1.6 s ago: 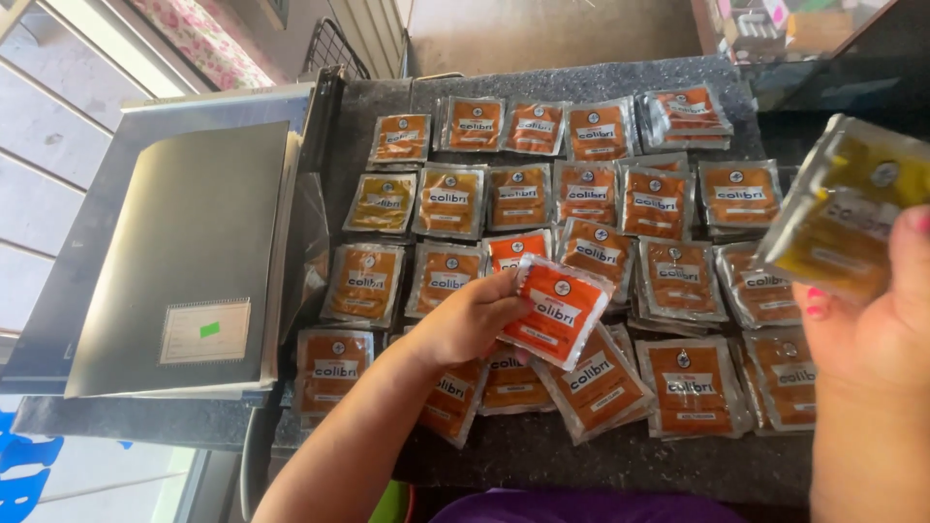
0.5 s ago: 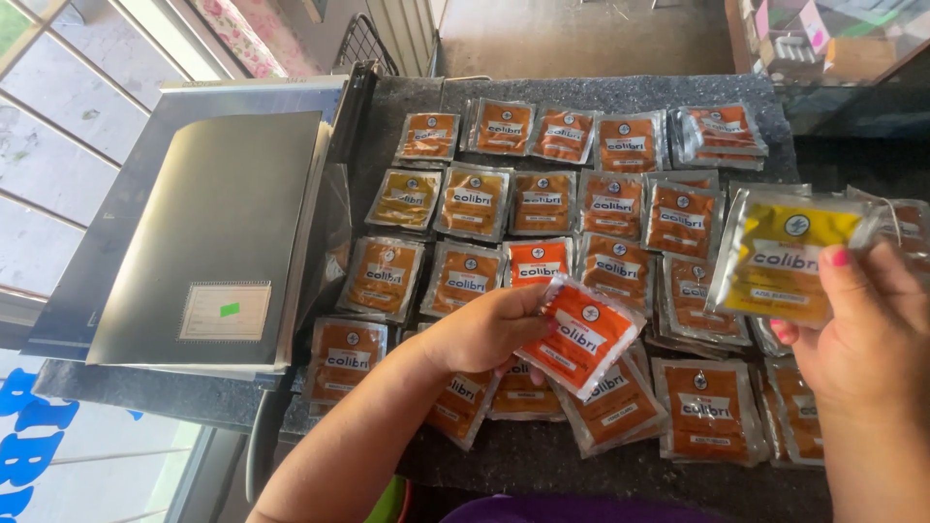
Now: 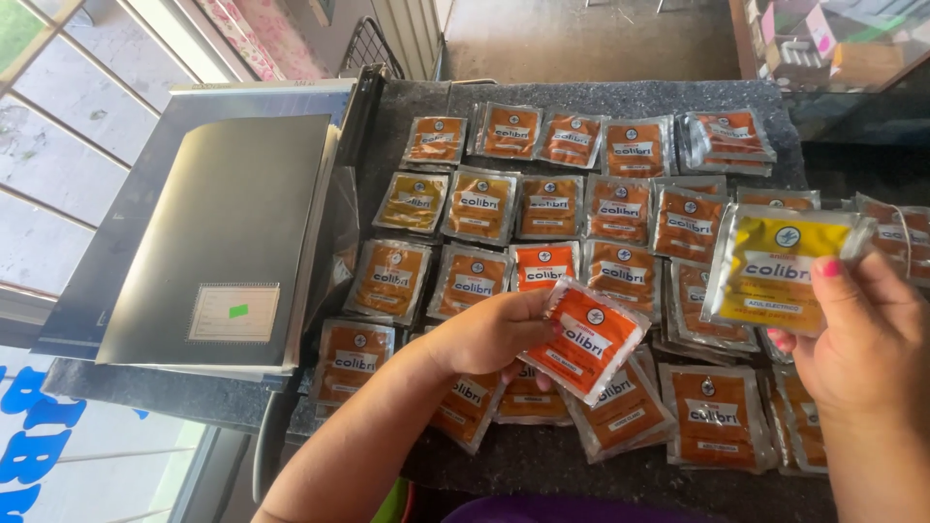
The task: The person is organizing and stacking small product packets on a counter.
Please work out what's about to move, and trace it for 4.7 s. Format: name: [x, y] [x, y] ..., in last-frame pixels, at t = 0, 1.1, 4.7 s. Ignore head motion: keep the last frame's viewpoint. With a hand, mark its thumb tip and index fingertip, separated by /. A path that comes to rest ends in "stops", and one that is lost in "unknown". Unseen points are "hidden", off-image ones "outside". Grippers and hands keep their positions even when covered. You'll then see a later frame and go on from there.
red-orange Colibri packet stack: [584, 340] [605, 367] [430, 336]
yellow Colibri packet stack: [782, 270] [771, 266] [889, 276]
left hand: [559, 328]/[565, 334] [571, 354]/[568, 359] [429, 367]/[418, 345]
right hand: [827, 261]/[810, 259] [814, 257]/[791, 250] [908, 342]/[922, 346]

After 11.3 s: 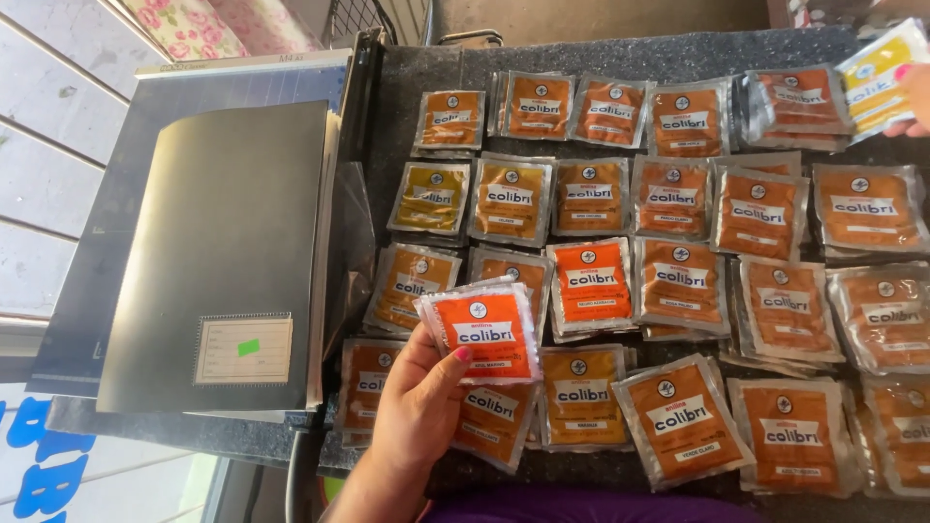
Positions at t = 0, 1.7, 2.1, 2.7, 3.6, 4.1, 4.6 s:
red-orange Colibri packet stack: [484, 333] [496, 343] [496, 345] [496, 340] [479, 319] [480, 320] [464, 343]
yellow Colibri packet stack: [882, 81] hidden [870, 99] [858, 110] [863, 119] [868, 127] [868, 127]
left hand: [463, 351]/[467, 320] [474, 359]/[482, 323] [474, 359]/[483, 324] [474, 356]/[482, 321] [461, 350]/[459, 310] [464, 350]/[455, 300] [447, 382]/[447, 329]

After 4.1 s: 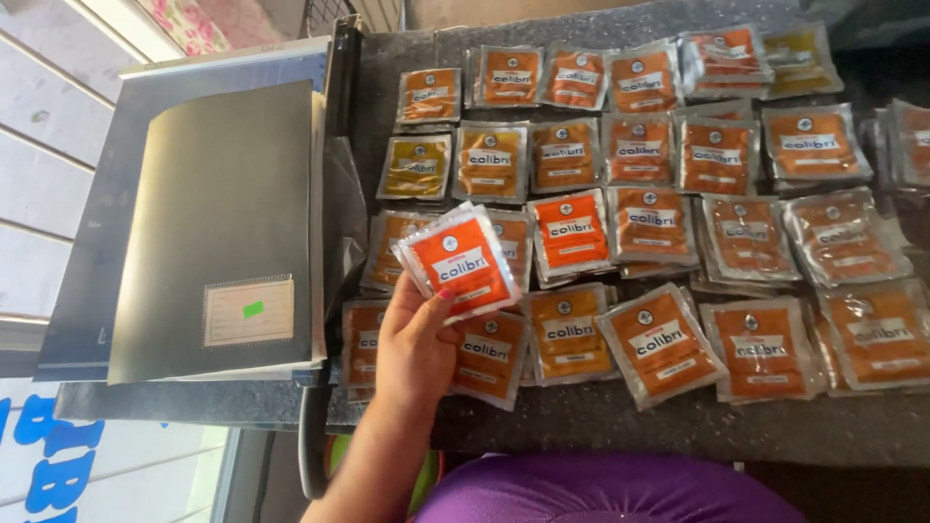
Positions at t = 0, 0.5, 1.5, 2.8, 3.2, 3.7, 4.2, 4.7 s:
red-orange Colibri packet stack: [461, 266] [447, 279] [466, 364] [377, 395] [468, 358] [487, 343] [480, 339] [480, 339]
dark orange Colibri packet stack: [485, 353] [485, 353] [485, 353] [497, 312] [547, 215] [727, 190] [763, 184] [789, 167]
amber Colibri packet: [568, 331] [568, 331] [568, 331] [568, 331] [568, 331] [568, 331] [580, 292] [572, 323]
left hand: [448, 291]/[437, 251] [433, 312]/[429, 267] [448, 393]/[451, 340] [359, 435]/[360, 384] [449, 389]/[451, 327] [476, 361]/[452, 313] [569, 373]/[589, 314] [572, 394]/[583, 337]

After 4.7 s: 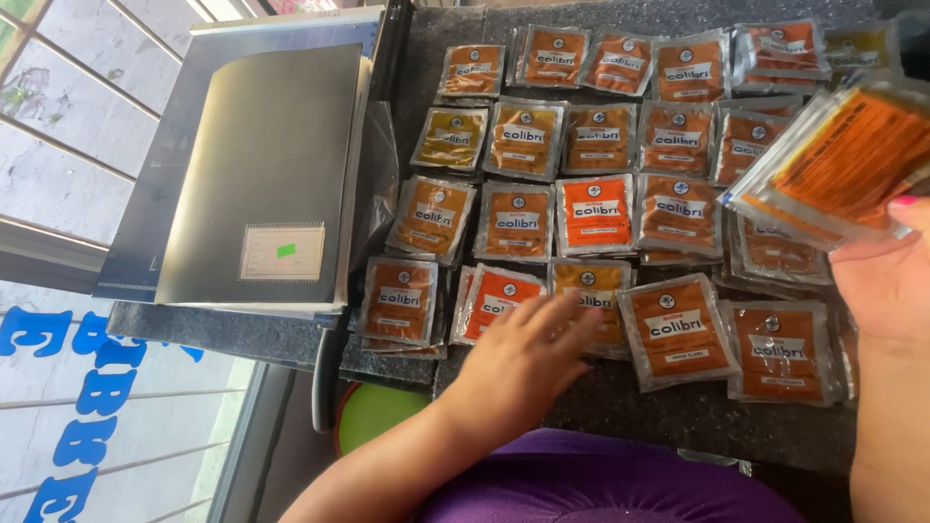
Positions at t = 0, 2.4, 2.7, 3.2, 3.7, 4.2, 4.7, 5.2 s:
bundle of orange Colibri packets: hidden outside outside outside [859, 229] [701, 238] [713, 265] [700, 249]
thin rubber band: hidden outside outside [906, 181] [797, 205] [693, 228] hidden hidden
left hand: [582, 370]/[600, 314] [462, 316]/[416, 288] [451, 320]/[429, 273] [587, 352]/[584, 303] [686, 343]/[695, 263] [679, 271]/[678, 234] [689, 283]/[681, 251] [663, 256]/[670, 227]

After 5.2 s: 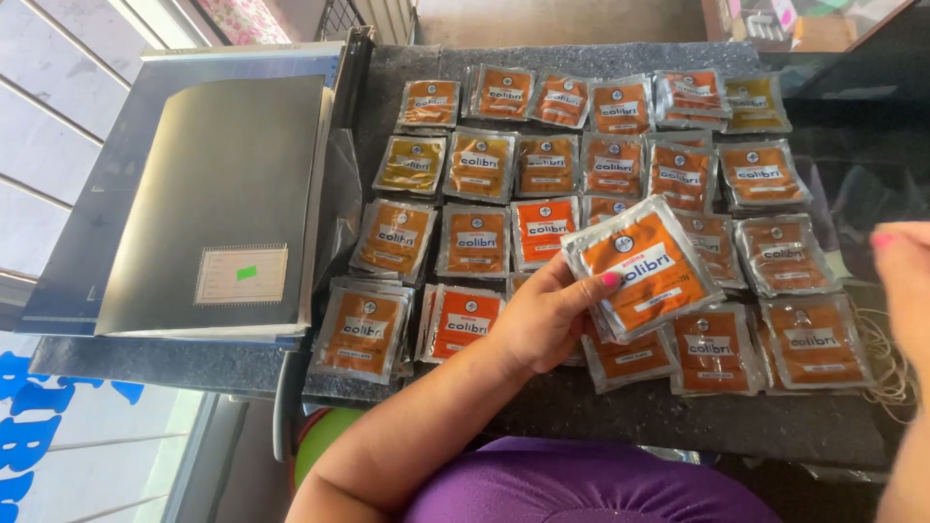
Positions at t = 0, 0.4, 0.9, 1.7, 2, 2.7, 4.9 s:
bundle of orange Colibri packets: [642, 269] [634, 265] [620, 252] [589, 232] [607, 234] [591, 226] [629, 309]
handful of orange Colibri packets: hidden hidden [811, 199] [703, 186] [716, 188] [729, 177] [809, 205]
left hand: [612, 277]/[616, 251] [606, 272]/[614, 244] [608, 280]/[602, 227] [578, 264]/[575, 210] [592, 266]/[573, 222] [580, 257]/[577, 211] [581, 305]/[597, 273]

